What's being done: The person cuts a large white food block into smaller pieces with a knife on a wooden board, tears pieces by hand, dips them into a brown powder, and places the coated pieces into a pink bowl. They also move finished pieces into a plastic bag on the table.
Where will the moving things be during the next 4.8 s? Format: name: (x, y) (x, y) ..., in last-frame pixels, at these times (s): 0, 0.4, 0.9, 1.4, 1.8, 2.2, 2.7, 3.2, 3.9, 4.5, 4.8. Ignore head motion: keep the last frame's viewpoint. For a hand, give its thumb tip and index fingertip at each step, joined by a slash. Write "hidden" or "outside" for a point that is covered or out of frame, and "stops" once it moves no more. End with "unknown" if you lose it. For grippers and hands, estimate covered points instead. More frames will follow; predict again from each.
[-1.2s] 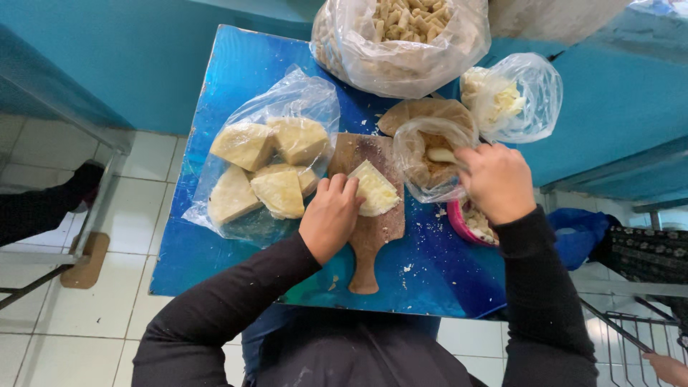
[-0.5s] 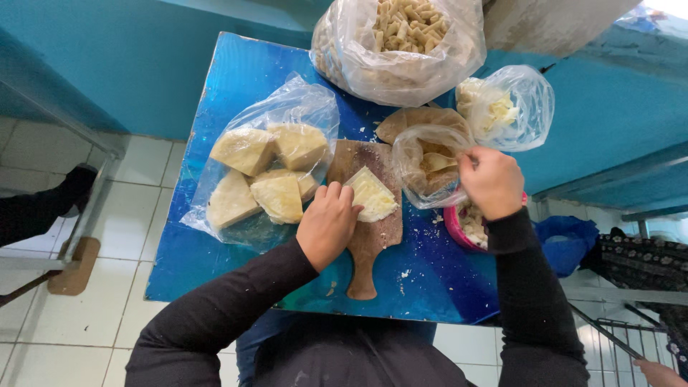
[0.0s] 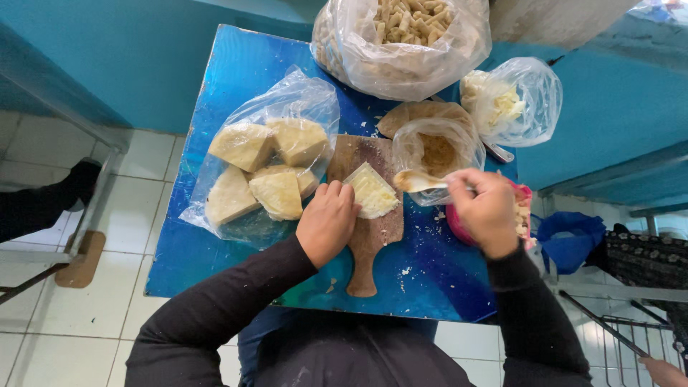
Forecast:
small white plastic spoon: (424, 183) (386, 198) (442, 159) (428, 170) stops
left hand: (358, 208)/(349, 203) (352, 210)/(345, 204) (355, 207)/(351, 202) (366, 203)/(368, 192) (363, 207)/(370, 193) (360, 212)/(372, 192) (362, 218)/(362, 209) (361, 202)/(360, 196) stops
right hand: (452, 178)/(451, 178) (406, 212)/(407, 202) (460, 174)/(460, 172) (387, 209)/(389, 203) (385, 209)/(386, 204) (382, 209)/(380, 196) (377, 212)/(376, 206) (376, 200)/(384, 200) (373, 200)/(375, 197) (372, 199)/(381, 195) (383, 203)/(372, 196)

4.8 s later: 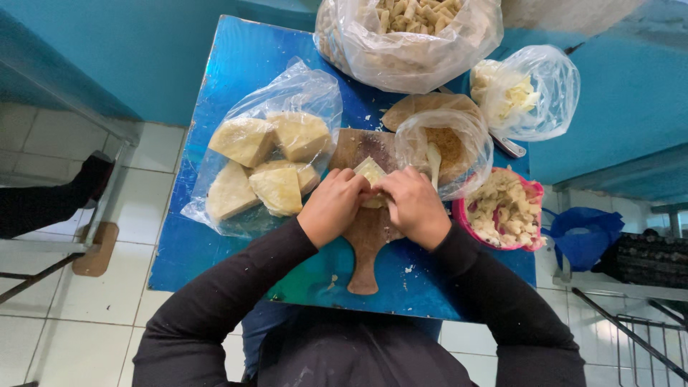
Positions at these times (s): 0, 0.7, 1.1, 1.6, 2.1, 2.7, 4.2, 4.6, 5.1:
small white plastic spoon: (434, 164) (434, 164) (434, 164) (434, 164) (434, 164) (445, 156) (404, 213) (399, 215) (450, 152)
thin pale pastry wrapper: (371, 182) (371, 184) (368, 184) (406, 123) hidden hidden hidden hidden hidden
thin pale pastry wrapper: hidden hidden hidden (380, 183) (381, 182) (381, 197) (377, 217) (379, 217) (385, 218)
wooden cutting board with handle: (367, 202) (367, 202) (367, 202) (367, 202) (367, 202) (367, 202) (366, 220) stops
left hand: (361, 196)/(365, 192) (358, 195)/(361, 189) (353, 193)/(347, 188) (357, 184)/(357, 177) (365, 181)/(369, 155) (362, 197)/(365, 171) (363, 237)/(352, 235) (364, 231)/(356, 228) (374, 225)/(374, 209)
right hand: (388, 198)/(377, 191) (377, 187)/(376, 183) (383, 192)/(373, 180) (413, 134)/(405, 119) (478, 75)/(470, 73) (447, 157)/(442, 146) (434, 207)/(424, 206) (431, 213)/(424, 210) (456, 154)/(454, 147)

